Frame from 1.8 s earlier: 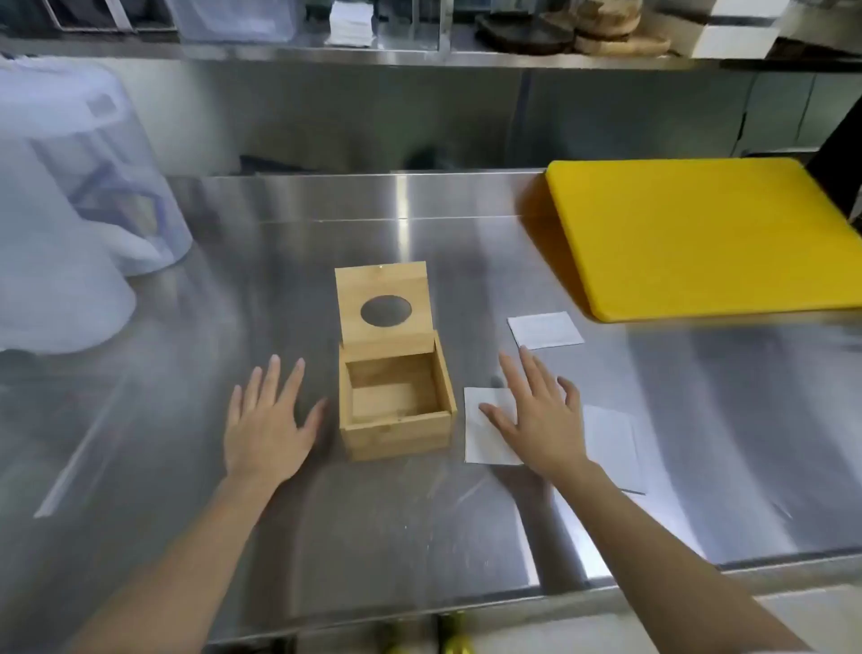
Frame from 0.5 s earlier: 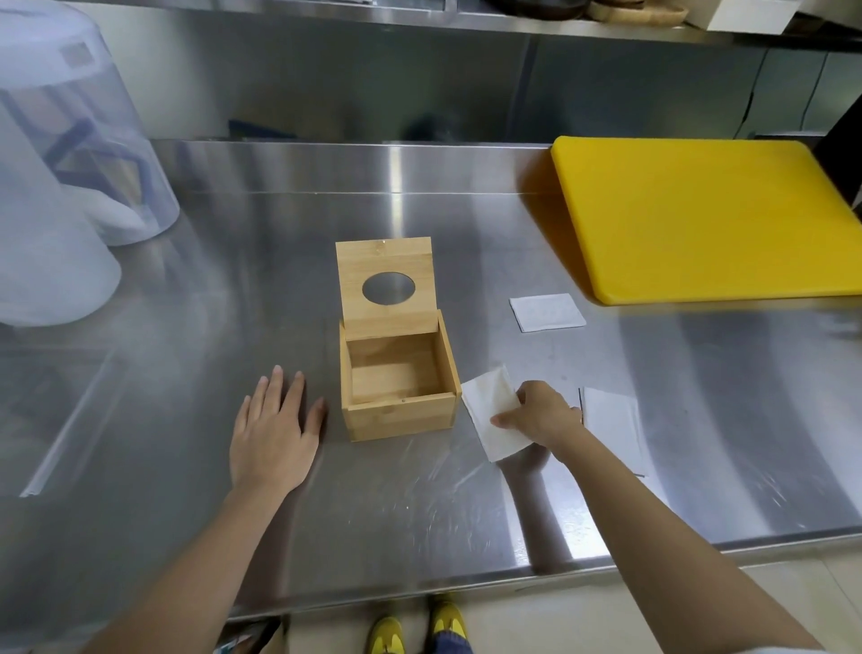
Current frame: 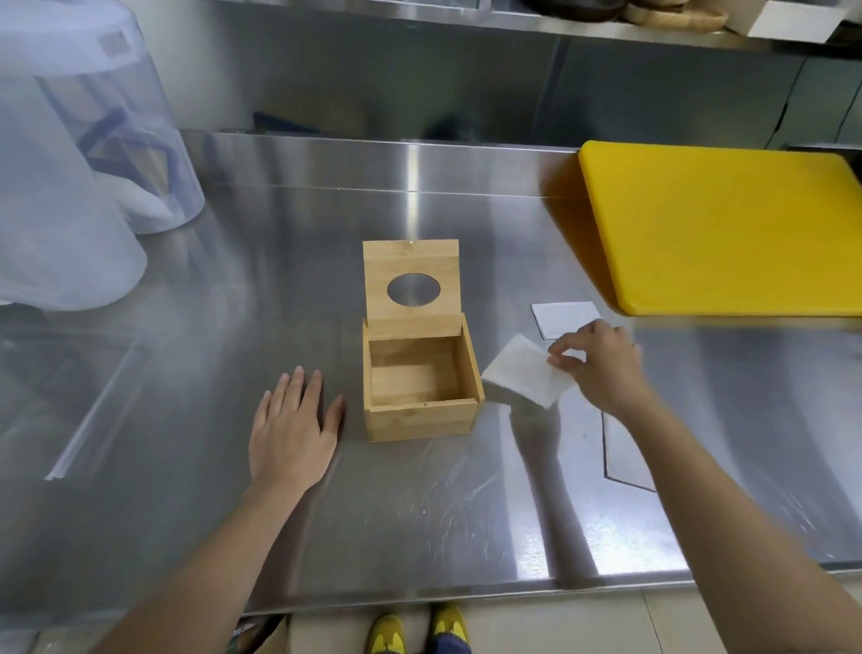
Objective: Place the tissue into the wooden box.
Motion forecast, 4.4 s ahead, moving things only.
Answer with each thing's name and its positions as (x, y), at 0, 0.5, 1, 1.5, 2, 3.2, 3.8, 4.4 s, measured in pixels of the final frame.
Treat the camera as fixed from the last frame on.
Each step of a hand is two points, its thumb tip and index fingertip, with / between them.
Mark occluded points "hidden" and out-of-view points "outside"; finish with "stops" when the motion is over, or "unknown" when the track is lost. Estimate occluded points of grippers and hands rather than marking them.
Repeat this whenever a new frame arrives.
folded white tissue: (529, 371) (446, 405) (400, 397) (398, 391) (410, 387) (410, 387) (410, 387) hidden
folded white tissue: (628, 456) (628, 456) (628, 456) (628, 456) (628, 456) (589, 453) (506, 428) (420, 391)
right hand: (556, 350)/(548, 350) (449, 377)/(446, 380) (409, 364)/(410, 371) (402, 346)/(406, 350) (586, 386)/(600, 381) (612, 454)/(621, 458) (521, 391)/(513, 396) (416, 369)/(429, 377)

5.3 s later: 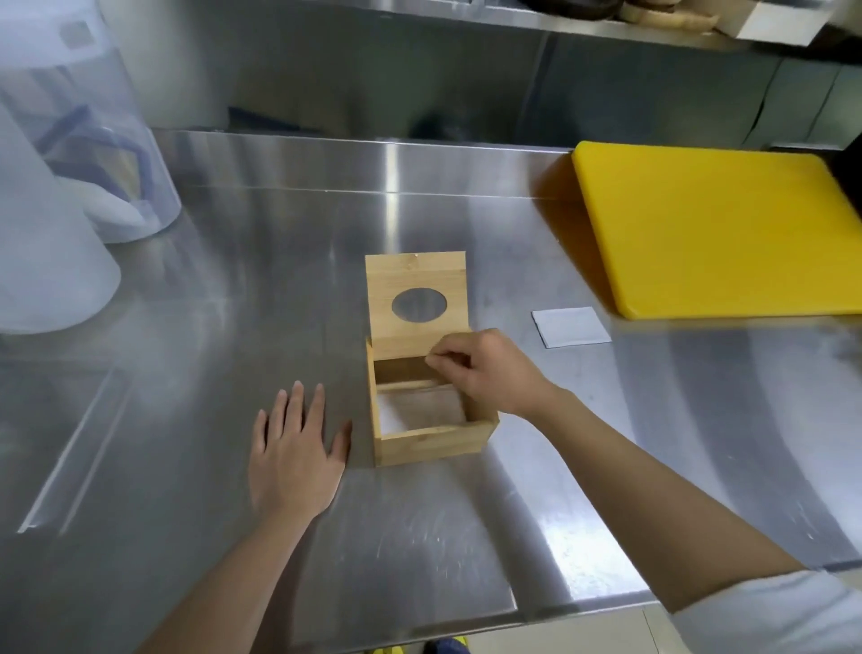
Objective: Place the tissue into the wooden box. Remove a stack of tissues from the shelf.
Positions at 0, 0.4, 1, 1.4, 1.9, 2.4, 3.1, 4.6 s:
folded white tissue: (571, 326) (571, 326) (570, 328) (567, 325) (518, 398) (437, 406) (419, 411) hidden
left hand: (346, 418)/(316, 383) (350, 415)/(322, 384) (351, 413)/(319, 382) (349, 413)/(319, 383) (351, 412)/(321, 388) (349, 412)/(321, 388) (352, 414)/(324, 382) outside
right hand: (432, 355)/(436, 368) (572, 323)/(563, 319) (575, 323)/(565, 302) (571, 304)/(571, 310) (502, 369)/(506, 377) (427, 387)/(439, 388) (409, 375)/(417, 368) outside

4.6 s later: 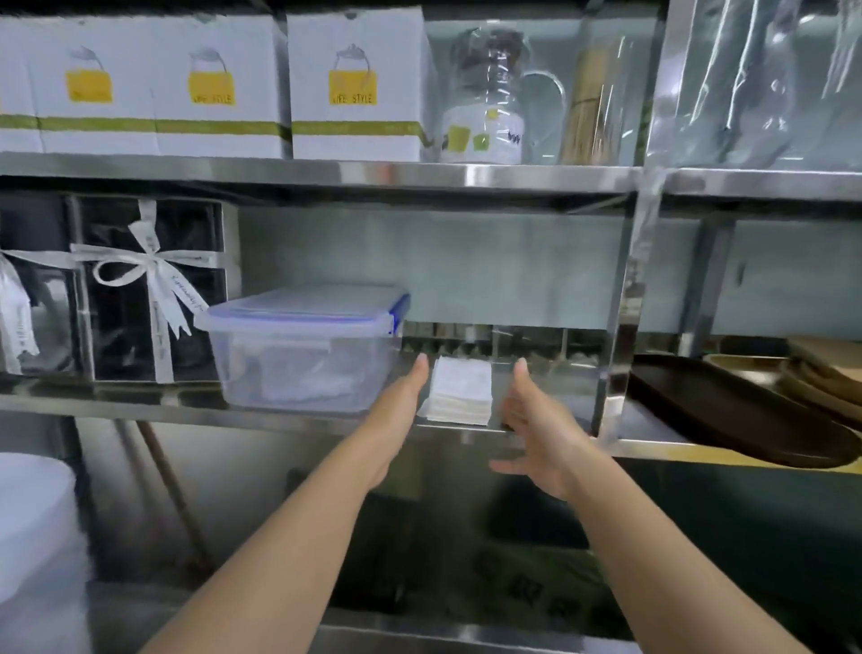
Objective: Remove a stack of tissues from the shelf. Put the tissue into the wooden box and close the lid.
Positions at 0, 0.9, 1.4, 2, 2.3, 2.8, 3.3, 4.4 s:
stack of white tissues: (459, 390) (455, 424) (463, 547) outside hidden hidden hidden hidden
left hand: (429, 350)/(425, 365) (391, 419)/(421, 467) (421, 458)/(444, 533) outside unknown
right hand: (512, 358)/(492, 385) (486, 431)/(492, 426) (526, 549)/(507, 545) outside unknown

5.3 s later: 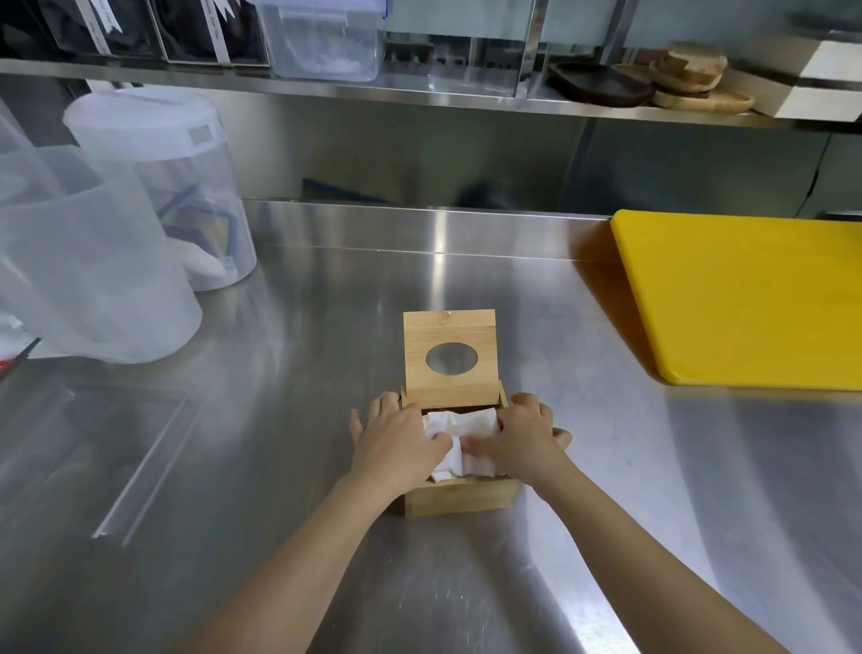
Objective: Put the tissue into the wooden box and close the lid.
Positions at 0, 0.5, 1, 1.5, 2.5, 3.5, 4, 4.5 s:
wooden box lid with oval hole: (451, 357) (451, 357) (451, 357) (451, 357) (451, 357) (463, 395) (463, 404) (460, 435)
left hand: (436, 428)/(420, 435) (420, 433)/(414, 433) (450, 436)/(464, 433) (424, 442)/(409, 465) (427, 388)/(434, 388) (414, 410)/(415, 399) (439, 388)/(411, 370) (441, 445)/(425, 384)
right hand: (458, 430)/(486, 437) (459, 437)/(486, 416) (490, 451)/(474, 451) (495, 433)/(509, 438) (489, 393)/(483, 386) (503, 406)/(501, 394) (490, 372)/(467, 389) (481, 436)/(490, 375)

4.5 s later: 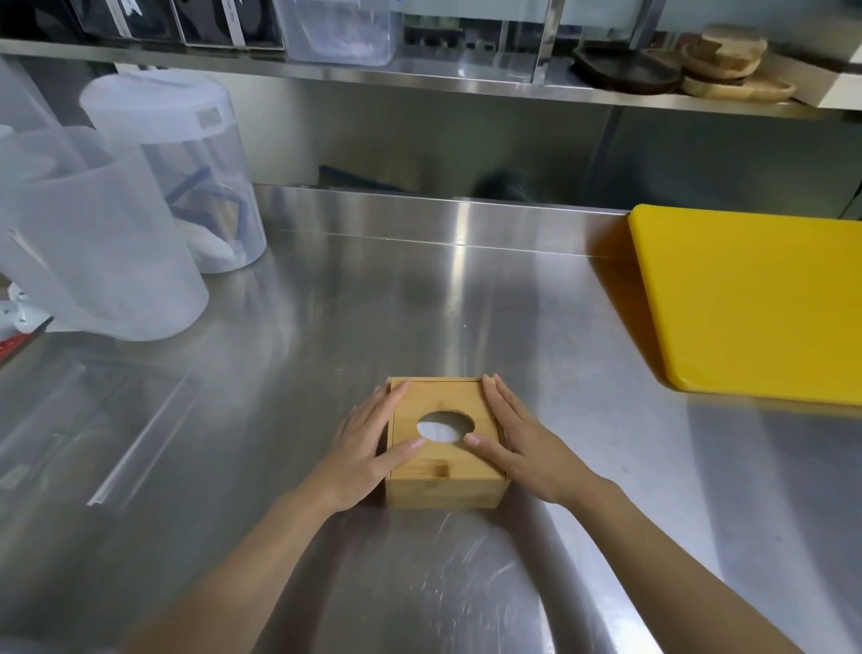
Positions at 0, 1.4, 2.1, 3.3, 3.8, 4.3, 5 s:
single white tissue sheet: hidden hidden hidden (435, 428) (442, 433) (454, 433) (449, 419)
left hand: (423, 439)/(413, 377) (457, 453)/(433, 380) (456, 452)/(433, 386) (460, 451)/(437, 382) (456, 447)/(448, 418) (445, 442)/(435, 443) (461, 453)/(451, 416)
right hand: (465, 433)/(482, 371) (464, 438)/(436, 402) (429, 412)/(443, 411) (448, 421)/(452, 438) (453, 446)/(464, 447) (451, 434)/(435, 414) (462, 437)/(470, 429)

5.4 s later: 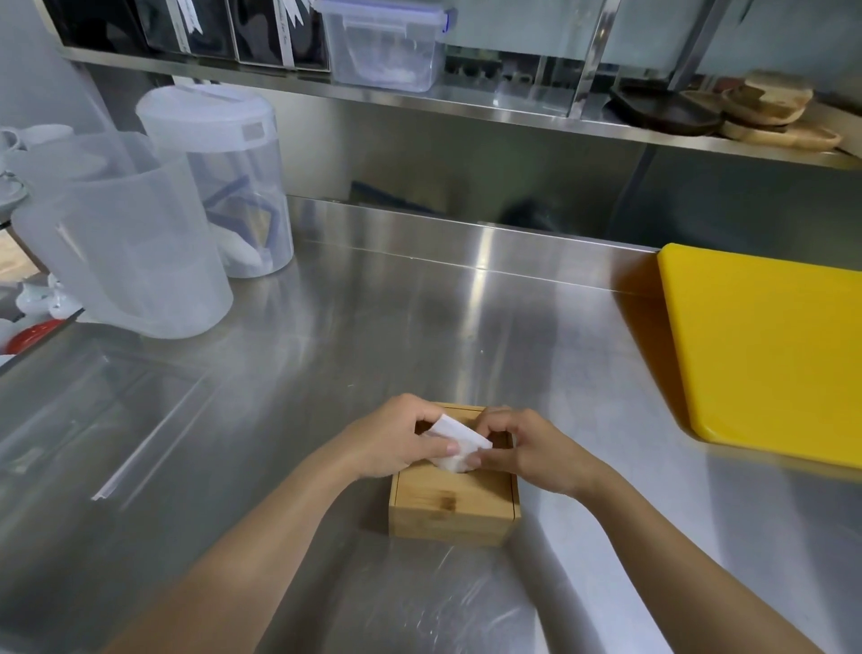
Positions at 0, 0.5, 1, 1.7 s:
left hand: (459, 446)/(436, 453) (446, 435)/(435, 439) (429, 435)/(415, 444) (418, 429)/(404, 441)
right hand: (461, 460)/(469, 458) (447, 448)/(455, 445) (462, 438)/(467, 443) (480, 436)/(489, 443)

